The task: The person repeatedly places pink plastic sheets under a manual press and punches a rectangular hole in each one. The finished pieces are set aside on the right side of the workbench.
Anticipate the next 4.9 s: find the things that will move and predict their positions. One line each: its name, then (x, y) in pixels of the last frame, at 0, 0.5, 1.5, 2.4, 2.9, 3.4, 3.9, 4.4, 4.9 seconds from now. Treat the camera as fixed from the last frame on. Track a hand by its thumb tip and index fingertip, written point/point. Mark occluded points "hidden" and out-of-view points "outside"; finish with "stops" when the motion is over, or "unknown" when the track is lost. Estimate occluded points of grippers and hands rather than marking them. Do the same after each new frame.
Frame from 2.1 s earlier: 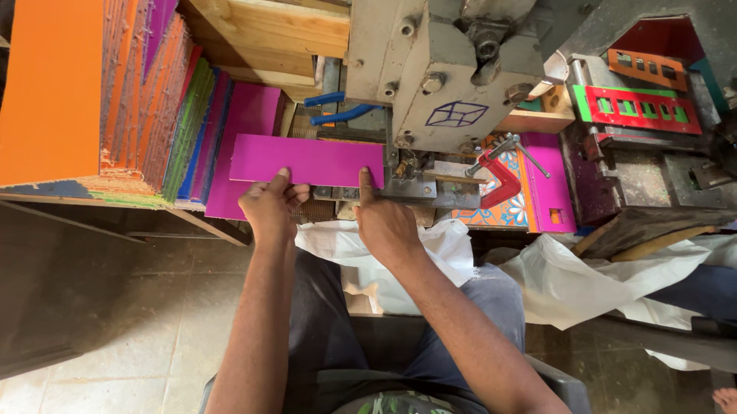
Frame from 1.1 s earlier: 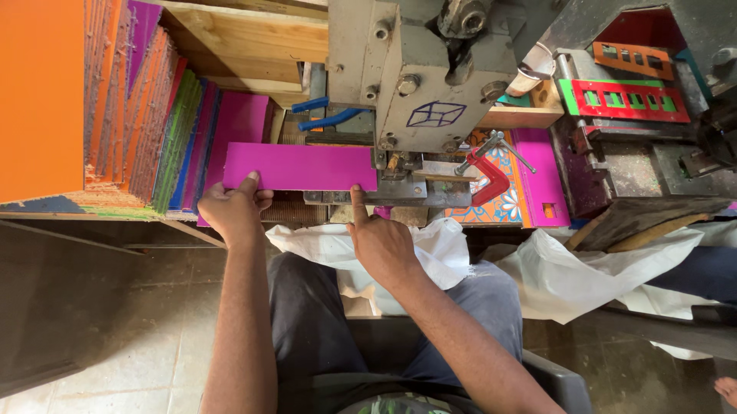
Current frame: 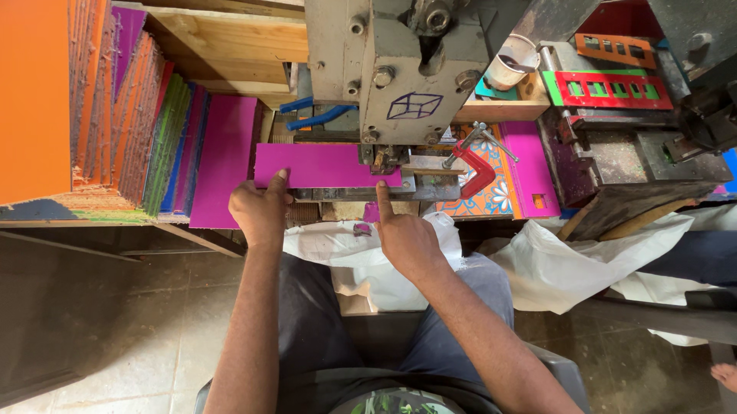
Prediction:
pink plastic sheet: (328, 166) (327, 166) (327, 164) (293, 223) (339, 245) (538, 241) (531, 165) (530, 160) (527, 168)
pink plastic sheet: (226, 159) (226, 159) (226, 159) (226, 159) (226, 159) (226, 159) (251, 170) (247, 156) (237, 206)
pink plastic sheet: hidden hidden hidden hidden hidden hidden hidden (277, 142) (237, 134)
left hand: (285, 171)/(277, 192) (284, 172)/(278, 189) (279, 169)/(277, 180) (230, 229)/(232, 233) (270, 247)/(269, 244) (254, 203)/(203, 169) (225, 240)/(214, 203) (233, 224)/(213, 195) (182, 257)/(201, 237)
right hand: (377, 227)/(387, 182) (376, 228)/(386, 183) (374, 226)/(386, 181) (361, 268)/(369, 246) (397, 306)/(424, 225) (546, 310)/(564, 279) (521, 211)/(541, 207) (522, 196)/(540, 193) (314, 255)/(309, 211)

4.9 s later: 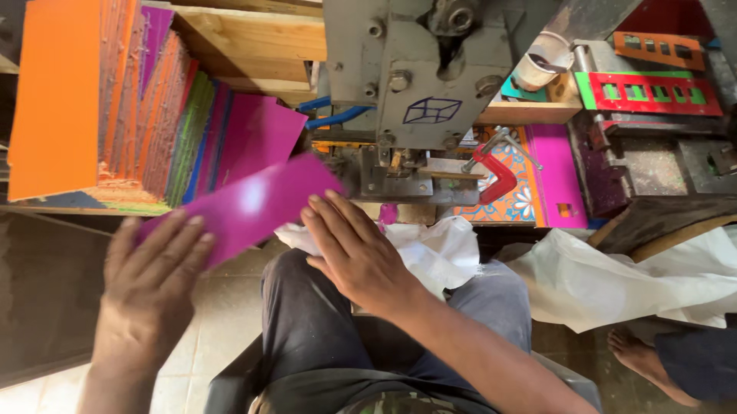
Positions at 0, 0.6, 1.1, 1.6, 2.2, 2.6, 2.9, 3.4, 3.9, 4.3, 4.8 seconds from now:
pink plastic sheet: (242, 210) (300, 175) (295, 168) (297, 167) (301, 165) (301, 165) (304, 165) (335, 167) stops
left hand: (192, 254)/(211, 235) (237, 191)/(237, 193) (233, 178)/(226, 185) (237, 178)/(230, 185) (238, 181)/(232, 180) (238, 182)/(232, 181) (240, 182)/(235, 182) (271, 184)/(265, 179) (278, 186)/(269, 177) (277, 186)/(268, 176) (270, 183)/(266, 180)
right hand: (322, 257)/(318, 213) (331, 199)/(320, 174) (319, 200)/(322, 173) (349, 221)/(358, 185) (352, 225)/(363, 184) (352, 227)/(364, 184) (356, 228)/(366, 185) (385, 233)/(397, 187) stops

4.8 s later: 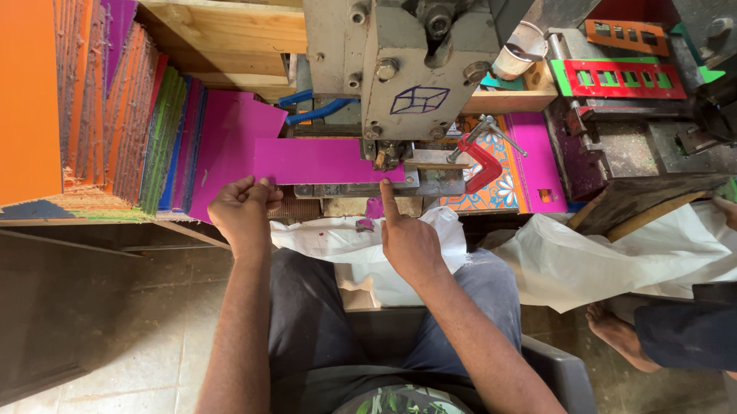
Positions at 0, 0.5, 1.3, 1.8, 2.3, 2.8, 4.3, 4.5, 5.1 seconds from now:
pink plastic sheet: (329, 161) (327, 161) (327, 162) (309, 185) (351, 238) (550, 214) (538, 159) stops
pink plastic sheet: (237, 155) (237, 155) (237, 155) (237, 155) (237, 155) (240, 145) (295, 171) (294, 164) (321, 157)
left hand: (263, 179)/(259, 175) (260, 176)/(259, 175) (260, 171)/(265, 174) (242, 199)/(247, 202) (278, 241)/(278, 234) (243, 203)/(206, 177) (230, 187)/(227, 190) (233, 175)/(230, 180) (257, 163)/(256, 169)
right hand: (383, 228)/(392, 179) (380, 228)/(390, 179) (378, 228)/(389, 178) (374, 248)/(377, 201) (413, 293)/(441, 224) (548, 277)/(579, 256) (332, 189)/(322, 162) (324, 189)/(322, 160) (367, 216)/(379, 174)

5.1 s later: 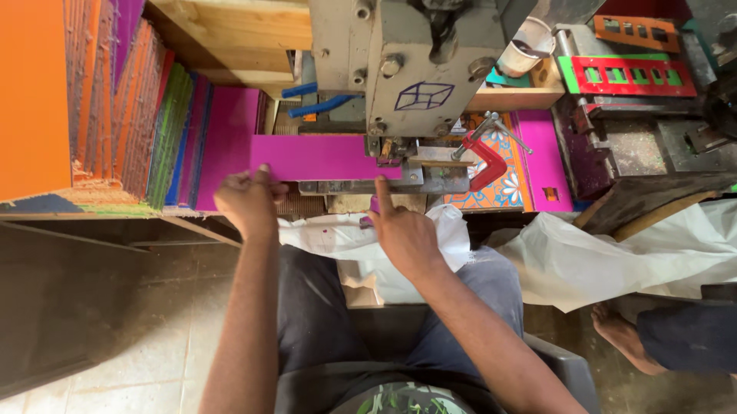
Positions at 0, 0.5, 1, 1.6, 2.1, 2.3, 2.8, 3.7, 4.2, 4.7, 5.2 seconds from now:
pink plastic sheet: (326, 158) (333, 158) (334, 158) (335, 158) (336, 157) (335, 159) (325, 169) (550, 247) (547, 160) (544, 166) (544, 166)
pink plastic sheet: (228, 145) (228, 145) (228, 145) (228, 145) (228, 145) (228, 145) (228, 145) (228, 145) (244, 151) (242, 237) (293, 179)
left hand: (261, 163)/(261, 168) (273, 163)/(271, 169) (273, 162)/(271, 168) (274, 162)/(272, 168) (273, 161)/(272, 167) (276, 161)/(273, 167) (265, 177)/(266, 186) (270, 221)/(235, 191) (248, 218)/(239, 195) (183, 287)/(193, 275) (224, 214)/(233, 209)
right hand: (371, 217)/(384, 176) (382, 219)/(392, 176) (383, 218)/(392, 175) (383, 219)/(393, 175) (382, 218)/(394, 175) (382, 218)/(394, 176) (376, 233)/(385, 193) (549, 307)/(580, 274) (536, 204)/(562, 197) (346, 276)/(359, 218) (319, 199)/(307, 170)

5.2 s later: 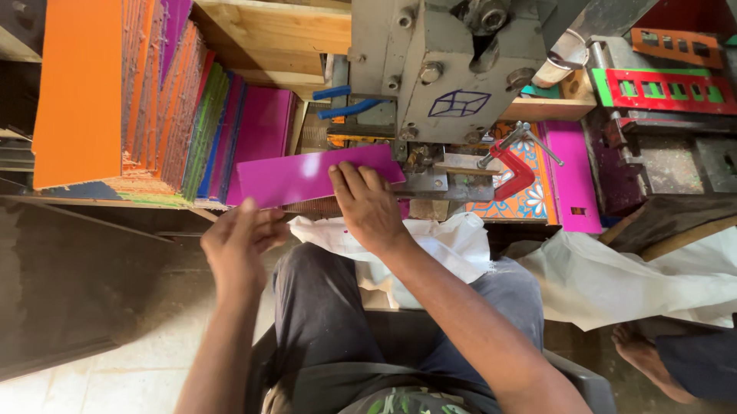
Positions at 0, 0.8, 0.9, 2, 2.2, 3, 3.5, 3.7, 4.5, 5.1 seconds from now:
pink plastic sheet: (319, 176) (339, 157) (356, 158) (357, 157) (356, 156) (355, 156) (356, 162) (354, 163) (450, 253) (568, 176)
left hand: (249, 207)/(257, 202) (286, 161)/(289, 166) (296, 160)/(299, 167) (302, 159)/(307, 166) (303, 158)/(307, 165) (301, 160)/(304, 168) (307, 162)/(307, 171) (303, 168)/(304, 171) (397, 262)/(398, 241) (372, 276)/(368, 259)
right hand: (342, 197)/(332, 168) (385, 203)/(397, 175) (398, 204)/(408, 175) (409, 219)/(421, 182) (409, 219)/(421, 181) (406, 222)/(422, 182) (408, 223)/(423, 184) (406, 228)/(422, 188) (490, 320)/(535, 265) (552, 225)/(586, 214)

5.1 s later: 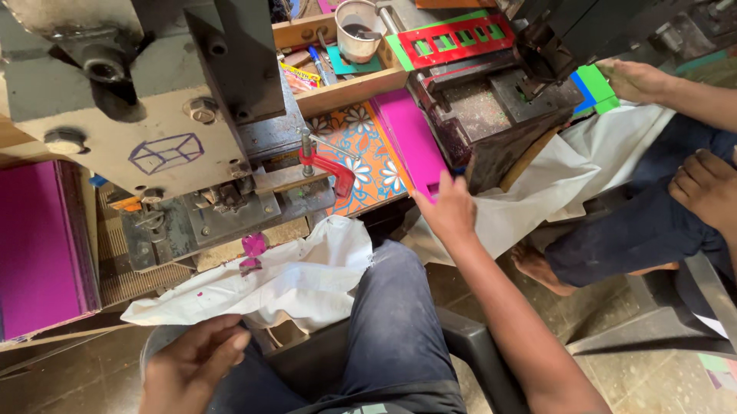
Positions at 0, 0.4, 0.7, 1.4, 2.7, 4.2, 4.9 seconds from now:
pink plastic sheet: (32, 250) (32, 250) (32, 250) (36, 306) (113, 240) (128, 230) (174, 212)
left hand: (240, 340)/(235, 319) (194, 345)/(189, 331) (107, 342)/(76, 326) (17, 404)/(7, 381) (46, 277)/(64, 276) (22, 295)/(7, 282) (84, 274)/(63, 263)
right hand: (417, 195)/(442, 172) (424, 223)/(437, 215) (415, 213)/(432, 206) (297, 317)/(292, 283) (193, 277)/(186, 232) (210, 282)/(214, 225) (243, 267)/(255, 212)

